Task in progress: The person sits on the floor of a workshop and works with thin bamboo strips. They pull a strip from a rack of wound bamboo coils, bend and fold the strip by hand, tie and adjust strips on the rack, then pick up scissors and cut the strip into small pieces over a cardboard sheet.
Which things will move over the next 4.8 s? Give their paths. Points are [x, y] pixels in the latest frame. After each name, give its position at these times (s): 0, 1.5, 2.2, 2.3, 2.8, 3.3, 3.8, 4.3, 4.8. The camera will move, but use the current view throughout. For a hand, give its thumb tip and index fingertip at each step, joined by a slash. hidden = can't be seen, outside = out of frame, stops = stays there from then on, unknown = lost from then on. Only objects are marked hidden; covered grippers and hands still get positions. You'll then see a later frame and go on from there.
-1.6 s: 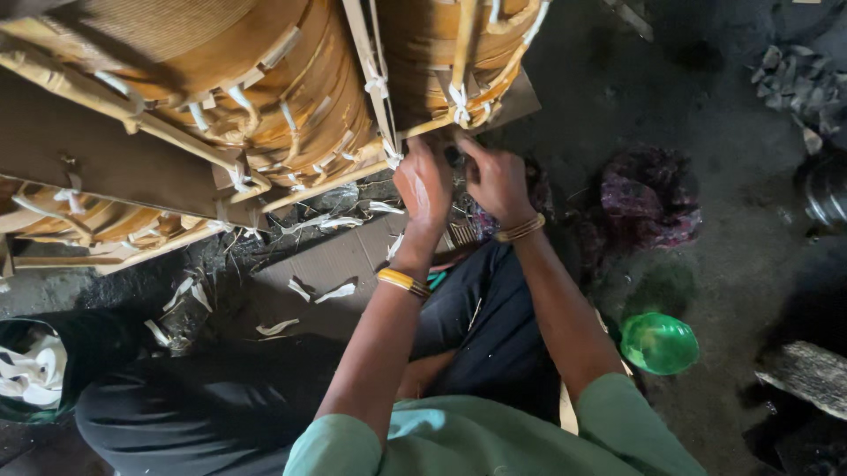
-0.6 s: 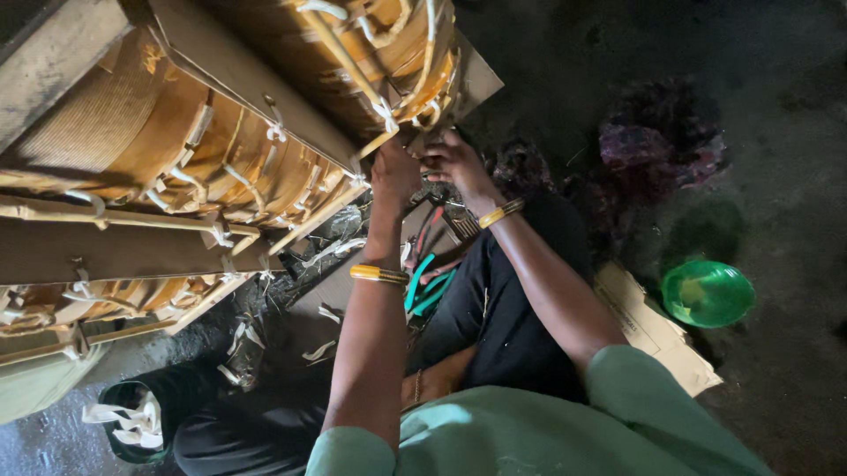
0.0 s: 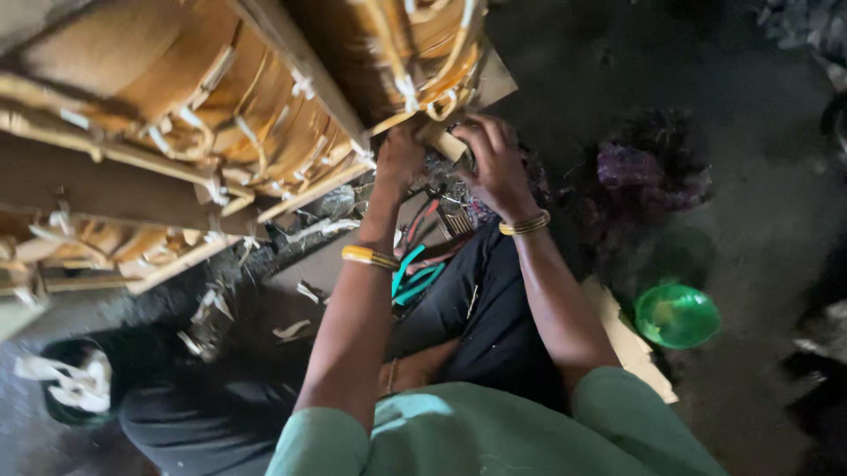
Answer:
small tan paper wrapping strip: [443, 141] [431, 125] [428, 128] [419, 133] [422, 140] [432, 135] [428, 135] stops
left hand: [421, 138]/[420, 120] [435, 138]/[432, 128] [436, 150]/[418, 145] [440, 166]/[414, 144] [441, 141]/[430, 134] [444, 129]/[442, 134] [431, 142]/[437, 138] [439, 128]/[431, 122] [431, 118]/[419, 120]
right hand: [453, 165]/[459, 127] [431, 123]/[434, 123] [456, 137]/[442, 130] [449, 137]/[437, 129] [437, 137]/[424, 122] [456, 134]/[438, 116] [447, 145]/[436, 137] [439, 125]/[427, 118] [472, 151]/[463, 140]

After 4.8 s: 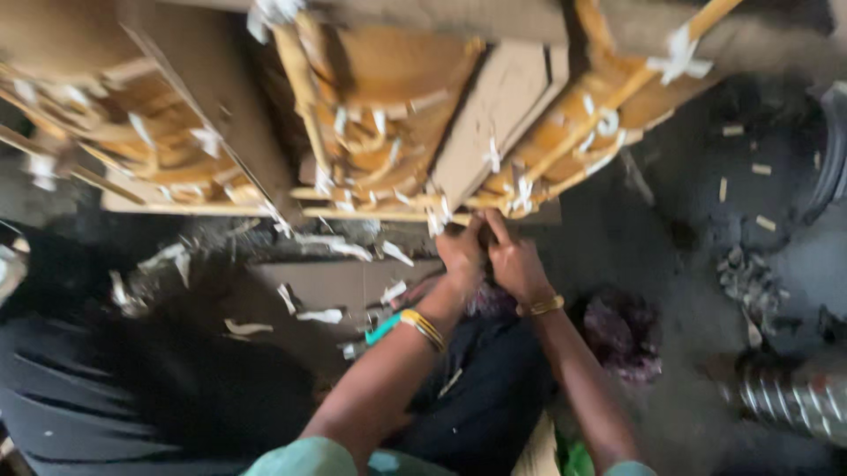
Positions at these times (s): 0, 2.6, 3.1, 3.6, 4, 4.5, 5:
long tan paper strip: hidden outside [136, 302] [380, 360] [425, 352] [447, 347] [497, 360]
left hand: [481, 208]/[467, 202] outside outside [354, 355]/[378, 326] [384, 329]/[388, 323] [398, 317]/[390, 316] [374, 286]/[369, 286]

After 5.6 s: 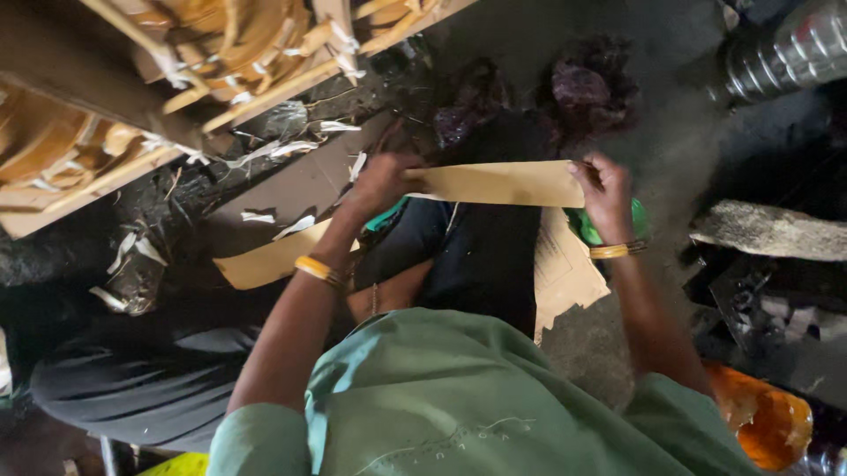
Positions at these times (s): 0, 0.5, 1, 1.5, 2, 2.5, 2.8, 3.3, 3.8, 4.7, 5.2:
long tan paper strip: [495, 182] [493, 187] [484, 196] [485, 197] [469, 211] [387, 209] [409, 228] [395, 228] [370, 222] [332, 216] [437, 100]
left hand: [428, 192]/[429, 169] [409, 173]/[418, 169] [403, 186]/[419, 181] [416, 194]/[420, 190] [409, 209]/[410, 200] [305, 265]/[314, 256] [298, 239]/[336, 243] [278, 243]/[306, 242] [260, 274]/[290, 255] [299, 114]/[315, 90] [438, 13]/outside
right hand: [566, 167]/[573, 174] [578, 193]/[582, 186] [568, 219]/[569, 211] [559, 205]/[564, 195] [547, 195]/[546, 190] [604, 234]/[618, 210] [588, 237]/[616, 210] [587, 223]/[612, 200] [599, 206]/[620, 195] [369, 128]/[362, 133] [457, 31]/outside

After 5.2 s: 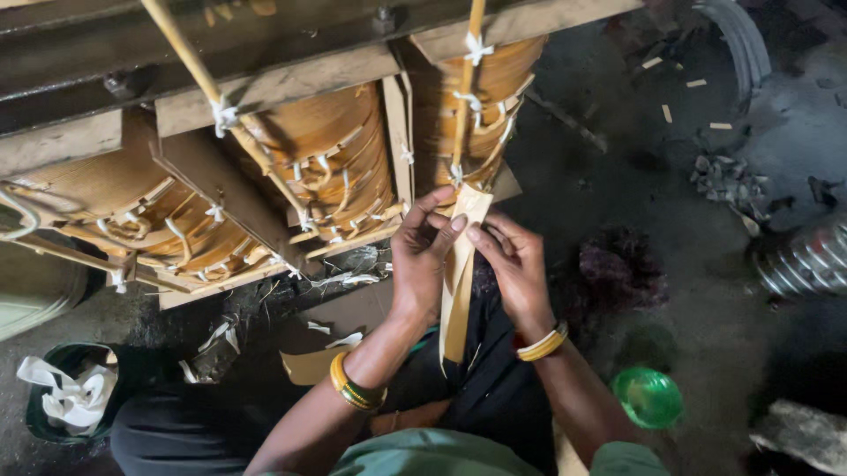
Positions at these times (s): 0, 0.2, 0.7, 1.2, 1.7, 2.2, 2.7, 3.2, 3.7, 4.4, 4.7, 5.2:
long tan paper strip: [458, 271] [500, 209] [535, 211] [514, 195] [540, 175] [606, 89] [600, 105] [545, 145] [457, 208] [447, 177] [402, 125] [418, 120]
left hand: [463, 221]/[452, 191] [476, 172]/[456, 136] [476, 81]/[455, 79] [446, 117]/[435, 104] [451, 120]/[445, 123] [469, 135]/[461, 127] [469, 122]/[456, 117] [459, 146]/[479, 137] [467, 163]/[470, 150] [460, 126]/[461, 115] [479, 110]/[472, 100] [473, 108]/[461, 94]
right hand: [475, 232]/[473, 212] [522, 202]/[510, 189] [535, 154]/[527, 149] [481, 118]/[479, 101] [490, 141]/[486, 108] [527, 109]/[523, 103] [523, 129]/[533, 128] [426, 117]/[441, 125] [431, 170]/[436, 166] [482, 110]/[482, 101] [481, 105]/[485, 87] [487, 106]/[490, 77]

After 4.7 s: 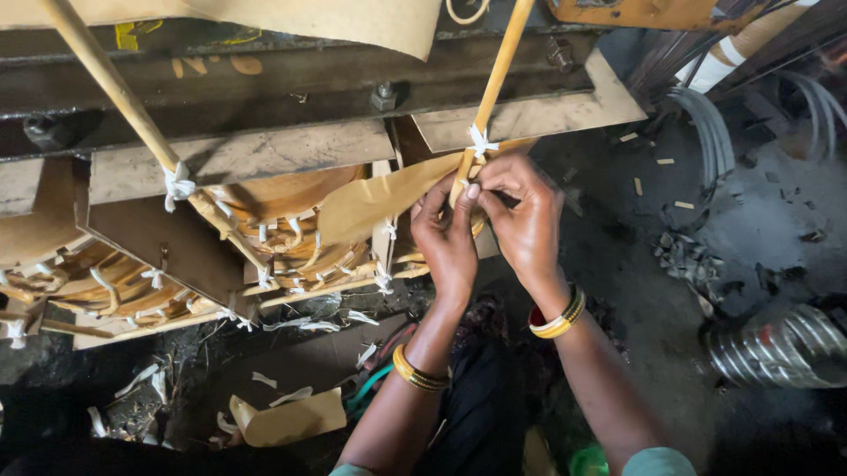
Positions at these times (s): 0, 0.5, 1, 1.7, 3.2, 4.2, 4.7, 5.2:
long tan paper strip: [386, 196] [405, 191] [493, 169] [448, 193] [424, 165] [519, 192] [442, 190] [409, 184]
left hand: [471, 191]/[464, 179] [463, 186]/[453, 170] [466, 183]/[460, 174] [449, 212]/[438, 205] [463, 172]/[454, 157] [465, 174]/[462, 168] [444, 233]/[460, 221] [446, 183]/[444, 171]
right hand: [473, 188]/[481, 173] [479, 188]/[486, 163] [518, 204]/[522, 185] [416, 230]/[422, 231] [490, 183]/[491, 150] [562, 227]/[587, 220] [388, 230]/[401, 234] [454, 175]/[473, 163]

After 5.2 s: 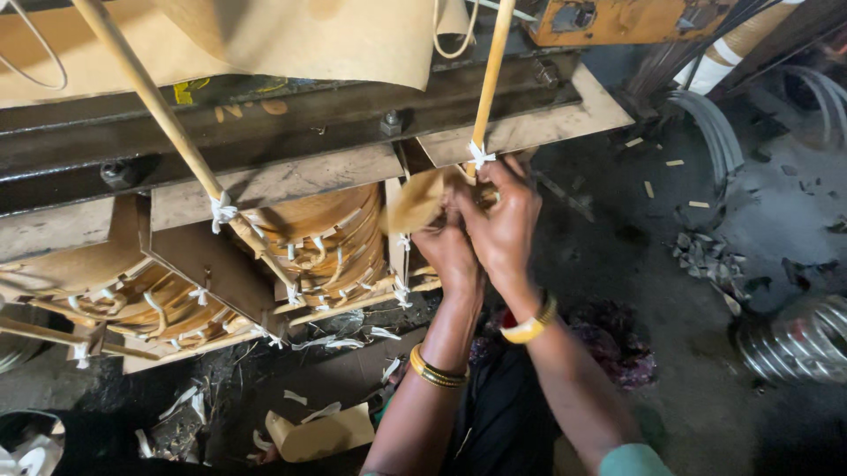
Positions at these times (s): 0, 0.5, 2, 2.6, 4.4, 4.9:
long tan paper strip: [421, 198] [430, 182] [460, 189] [424, 182] [467, 190] [438, 181]
left hand: [456, 196]/[453, 185] [466, 190]/[460, 174] [452, 210]/[460, 194] [450, 192]/[461, 193] [477, 198]/[463, 179] [447, 183]/[457, 179]
right hand: [462, 186]/[478, 174] [476, 186]/[478, 165] [442, 228]/[453, 231] [456, 183]/[479, 168] [470, 212]/[480, 209] [473, 199]/[485, 178]

